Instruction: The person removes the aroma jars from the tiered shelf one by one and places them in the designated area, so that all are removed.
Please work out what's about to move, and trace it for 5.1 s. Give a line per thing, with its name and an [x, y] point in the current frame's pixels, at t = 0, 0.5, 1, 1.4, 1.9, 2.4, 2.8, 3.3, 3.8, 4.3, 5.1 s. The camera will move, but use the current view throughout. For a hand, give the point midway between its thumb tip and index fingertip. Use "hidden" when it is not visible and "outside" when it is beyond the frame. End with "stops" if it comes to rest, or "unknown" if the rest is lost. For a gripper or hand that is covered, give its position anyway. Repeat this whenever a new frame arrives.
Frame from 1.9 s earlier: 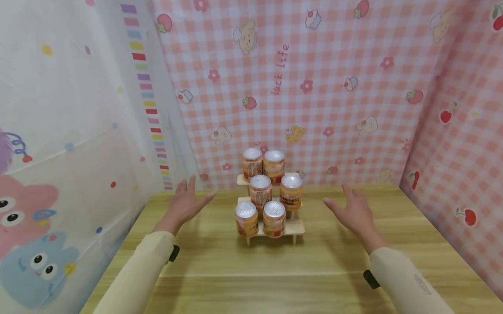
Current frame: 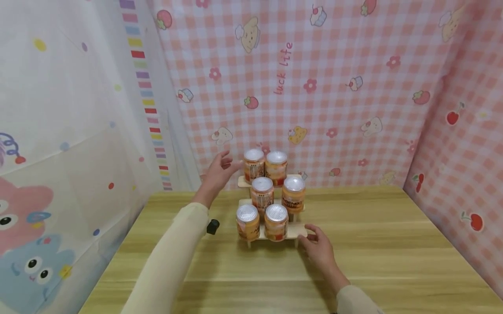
orange aroma jar with silver lid: [254, 163] [254, 164] [253, 164] [250, 161] [230, 157] [206, 172] [203, 205] [228, 249] [248, 261] stops
left hand: [235, 156] [250, 156] [254, 157] [250, 154] [229, 148] [206, 163] [203, 196] [227, 239] [247, 250] [247, 253] [230, 231]

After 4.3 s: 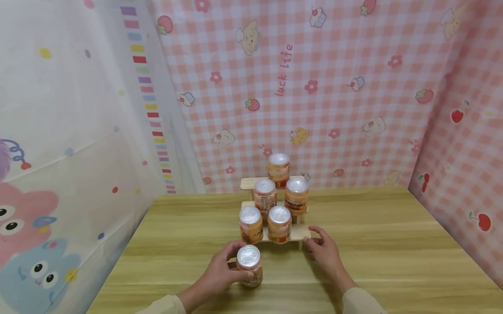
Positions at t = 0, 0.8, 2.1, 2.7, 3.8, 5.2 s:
orange aroma jar with silver lid: [278, 169] [278, 169] [278, 169] [278, 170] [225, 161] [220, 255]
left hand: [250, 255] [233, 234] [265, 157] [278, 162] [227, 151] [221, 245]

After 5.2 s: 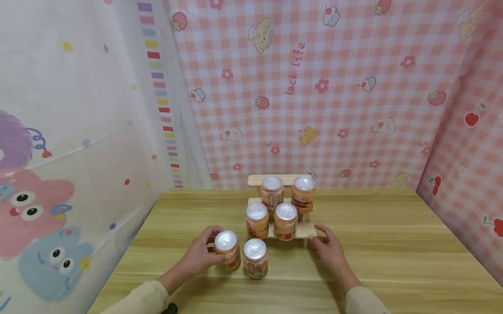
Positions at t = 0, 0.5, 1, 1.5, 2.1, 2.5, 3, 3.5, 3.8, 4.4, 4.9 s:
orange aroma jar with silver lid: [272, 192] [272, 192] [272, 192] [272, 192] [272, 192] [272, 192] [267, 184] [244, 172] [229, 178] [205, 202] [199, 232]
left hand: [227, 241] [230, 241] [230, 216] [258, 181] [271, 185] [271, 185] [266, 178] [243, 165] [228, 171] [205, 194] [200, 223]

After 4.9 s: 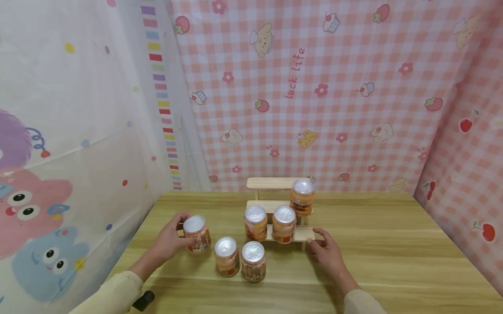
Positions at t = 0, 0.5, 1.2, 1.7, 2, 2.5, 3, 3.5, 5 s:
orange aroma jar with silver lid: [197, 234] [201, 247] [202, 251] stops
left hand: [199, 225] [201, 237] [199, 244] [192, 223] [200, 206] [216, 184] [239, 174] [251, 176] [253, 181]
right hand: [308, 231] [307, 230] [308, 231] [307, 231] [308, 231] [310, 233] [322, 217] [320, 182] [301, 186]

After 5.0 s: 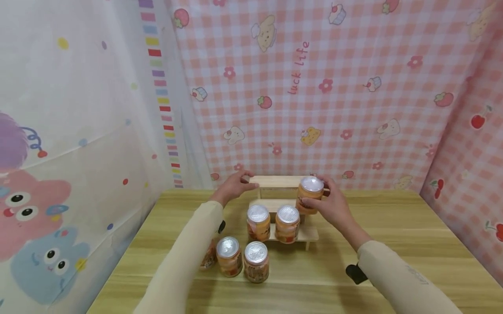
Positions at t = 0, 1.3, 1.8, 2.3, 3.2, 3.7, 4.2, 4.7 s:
orange aroma jar with silver lid: [310, 195] [313, 233] [295, 258] [290, 262] stops
right hand: [305, 185] [308, 222] [291, 247] [285, 252] [299, 228] [293, 210] [283, 214] [288, 214]

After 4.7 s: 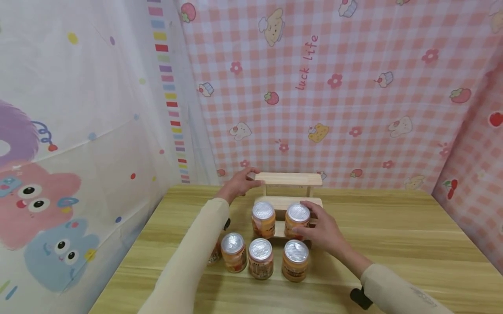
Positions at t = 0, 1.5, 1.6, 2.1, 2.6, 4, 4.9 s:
orange aroma jar with silver lid: [297, 222] [328, 255] [327, 258] stops
orange aroma jar with silver lid: [264, 220] [264, 220] [264, 220] [264, 220] [264, 220] [292, 206] [348, 211]
right hand: [293, 212] [323, 245] [322, 247] [320, 234] [280, 207] [289, 195] [344, 200]

